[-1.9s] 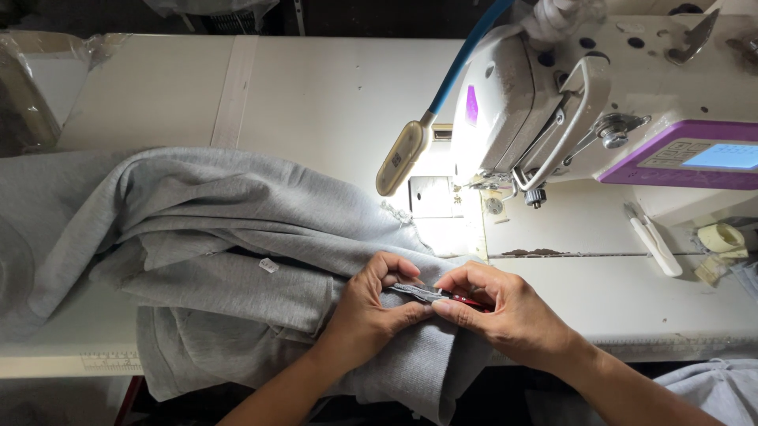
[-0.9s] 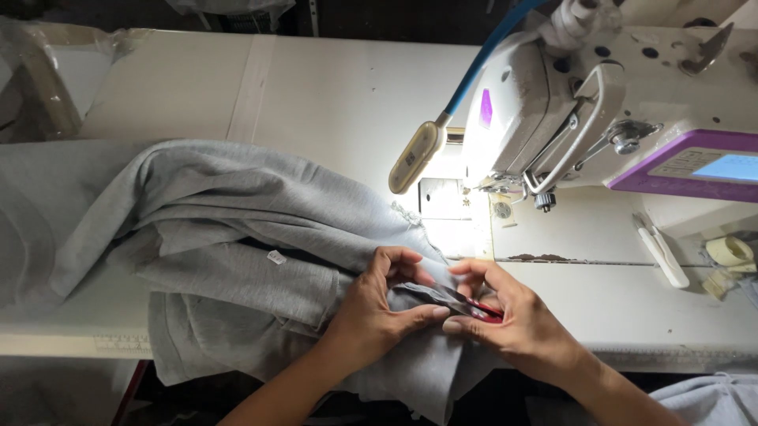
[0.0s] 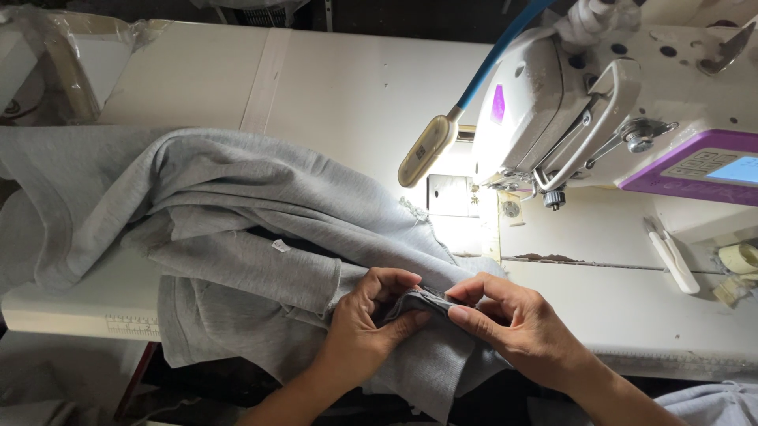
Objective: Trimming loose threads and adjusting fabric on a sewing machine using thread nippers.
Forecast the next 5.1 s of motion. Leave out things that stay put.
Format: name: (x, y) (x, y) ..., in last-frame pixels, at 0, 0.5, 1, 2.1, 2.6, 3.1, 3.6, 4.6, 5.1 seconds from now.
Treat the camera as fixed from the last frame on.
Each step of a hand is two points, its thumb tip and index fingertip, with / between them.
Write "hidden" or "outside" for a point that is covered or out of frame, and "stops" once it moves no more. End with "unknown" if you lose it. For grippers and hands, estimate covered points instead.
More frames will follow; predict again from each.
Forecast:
gray sweatshirt garment: (255, 248) (255, 247) (255, 245) (254, 246) (251, 253) (263, 254) (271, 224) (251, 226) (257, 246)
red thread nippers: (471, 306) (465, 306) (463, 305) (449, 302) (484, 276) (508, 287) (507, 274) (509, 241) (530, 246)
left hand: (429, 319)/(416, 282) (427, 318)/(413, 278) (429, 321)/(417, 281) (427, 319)/(406, 269) (423, 388)/(394, 353) (385, 280)/(372, 301) (428, 240)/(437, 229) (433, 288)/(416, 238) (394, 313)/(366, 275)
right hand: (455, 315)/(447, 307) (451, 317)/(446, 308) (439, 315)/(435, 305) (446, 310)/(445, 315) (461, 288)/(459, 274) (486, 295)/(486, 285) (486, 280)/(486, 270) (484, 244)/(479, 237) (506, 247)/(507, 247)

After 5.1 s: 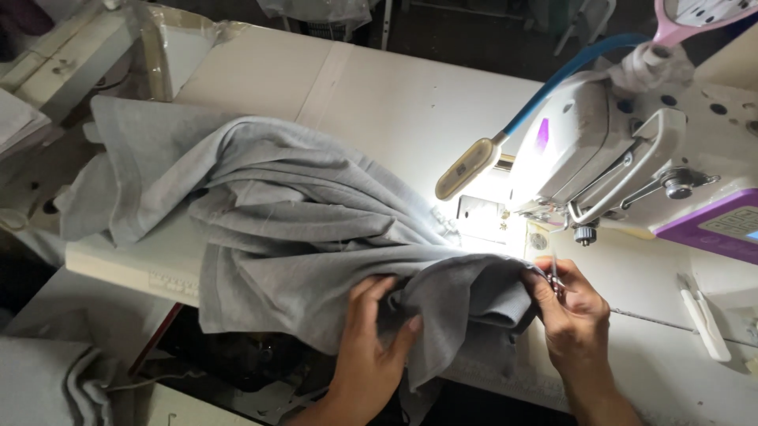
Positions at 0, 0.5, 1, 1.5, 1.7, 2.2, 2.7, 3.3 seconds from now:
gray sweatshirt garment: (296, 234) (301, 237) (305, 214) (304, 209) (301, 214) (304, 236) (292, 273) (276, 259)
red thread nippers: (555, 279) (568, 279) (580, 292) (582, 295) (582, 294) (632, 281) stops
left hand: (414, 318)/(391, 279) (415, 299)/(425, 296) (397, 247)/(415, 242) (412, 252)/(416, 249) (413, 256)/(412, 252) (359, 306)/(361, 316) (295, 335)/(297, 354) (477, 340)/(457, 314)
right hand: (531, 277)/(532, 276) (547, 281)/(551, 276) (561, 285)/(560, 283) (558, 288)/(561, 285) (561, 288)/(559, 282) (570, 331)/(589, 304) (498, 370)/(510, 333) (493, 361)/(503, 332)

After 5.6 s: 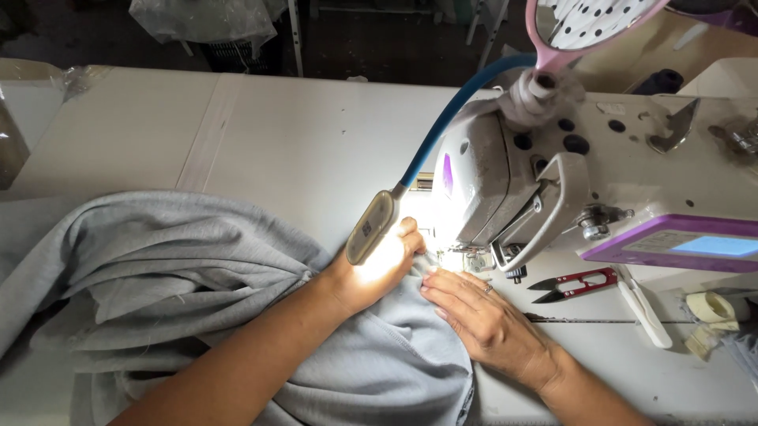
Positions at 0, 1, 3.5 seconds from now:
gray sweatshirt garment: (231, 310) (236, 292) (238, 294)
left hand: (392, 221)/(381, 232) (414, 252)/(418, 251) (414, 269)/(427, 261)
right hand: (439, 312)/(423, 293) (439, 324)/(435, 308) (449, 259)/(456, 255)

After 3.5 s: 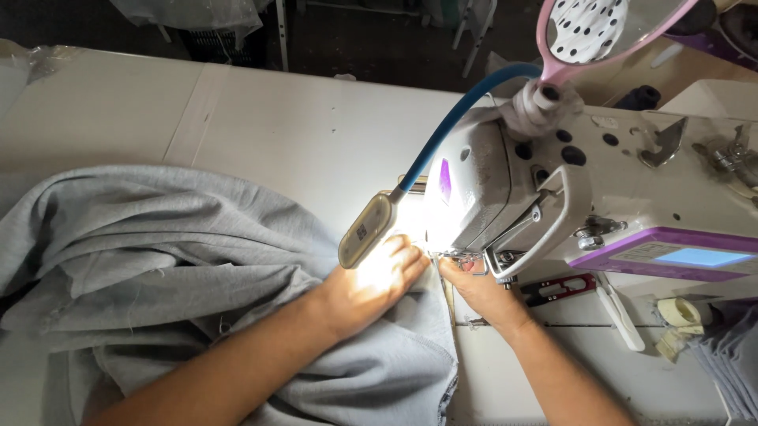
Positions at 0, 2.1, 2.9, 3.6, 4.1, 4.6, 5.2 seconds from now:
gray sweatshirt garment: (225, 296) (226, 298) (234, 296) (231, 301) (230, 297) (237, 290) (236, 280)
left hand: (409, 272)/(422, 265) (423, 308)/(430, 289) (440, 297)/(409, 293) (430, 328)/(422, 290) (432, 335)/(419, 280) (413, 303)/(409, 263) (410, 237)/(418, 224)
right hand: (440, 263)/(448, 258) (442, 270)/(463, 276) (427, 359)/(408, 345) (487, 313)/(482, 281) (451, 296)/(440, 269) stops

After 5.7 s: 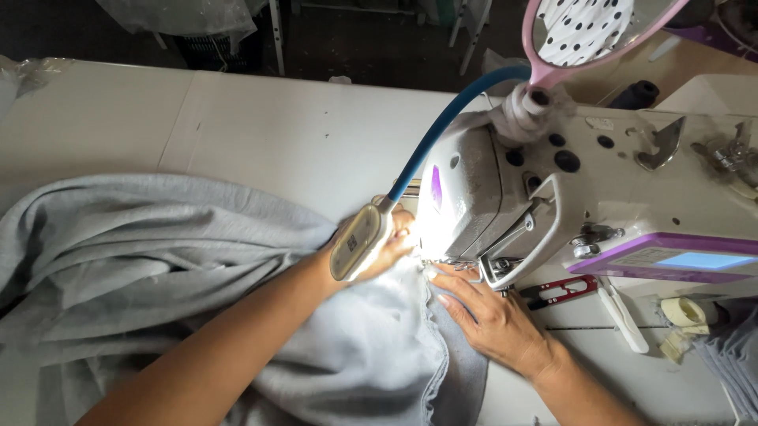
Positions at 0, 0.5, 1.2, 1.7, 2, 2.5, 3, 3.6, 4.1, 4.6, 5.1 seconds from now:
gray sweatshirt garment: (231, 290) (235, 301) (223, 308) (229, 305) (234, 304) (232, 309) (231, 311) (229, 314) (235, 311) (225, 315) (232, 319)
left hand: (411, 242)/(397, 236) (394, 286)/(408, 269) (411, 309)/(403, 316) (418, 300)/(418, 269) (416, 305)/(410, 265) (413, 309)/(404, 271) (424, 357)/(420, 303) (412, 330)/(424, 285) (413, 342)/(424, 297) (391, 328)/(392, 321) (421, 353)/(412, 327)
right hand: (442, 300)/(431, 279) (445, 307)/(435, 289) (439, 307)/(426, 311) (429, 320)/(437, 294) (426, 322)/(431, 281) (422, 323)/(428, 283) (430, 326)/(435, 292) (434, 314)/(420, 288) (439, 315)/(432, 284) (423, 329)/(418, 293) (425, 334)/(424, 296)

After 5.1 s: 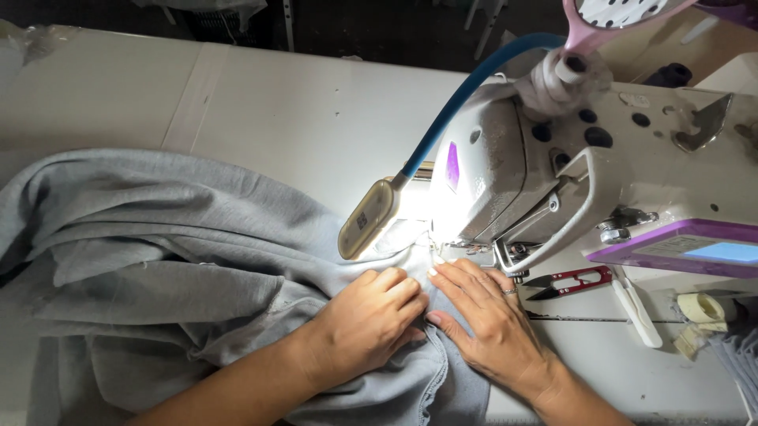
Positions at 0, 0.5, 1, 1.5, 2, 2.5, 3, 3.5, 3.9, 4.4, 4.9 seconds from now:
gray sweatshirt garment: (237, 291) (239, 287) (244, 279) (249, 276) (250, 274) (251, 280) (250, 282) (248, 282) (247, 282) (248, 287) (235, 314)
left hand: (426, 333)/(418, 307) (438, 319)/(440, 270) (433, 317)/(435, 269) (431, 317)/(433, 265) (431, 315)/(433, 262) (433, 321)/(434, 268) (433, 325)/(435, 269) (433, 321)/(438, 265) (435, 318)/(439, 261) (437, 322)/(437, 270) outside/(423, 425)
right hand: (431, 315)/(432, 276) (455, 294)/(447, 271) (456, 282)/(443, 254) (453, 281)/(441, 254) (451, 279)/(441, 252) (482, 261)/(502, 281) (460, 275)/(470, 261) (450, 270)/(456, 264) (450, 269)/(457, 260) (454, 267)/(459, 260) (475, 316)/(448, 284)

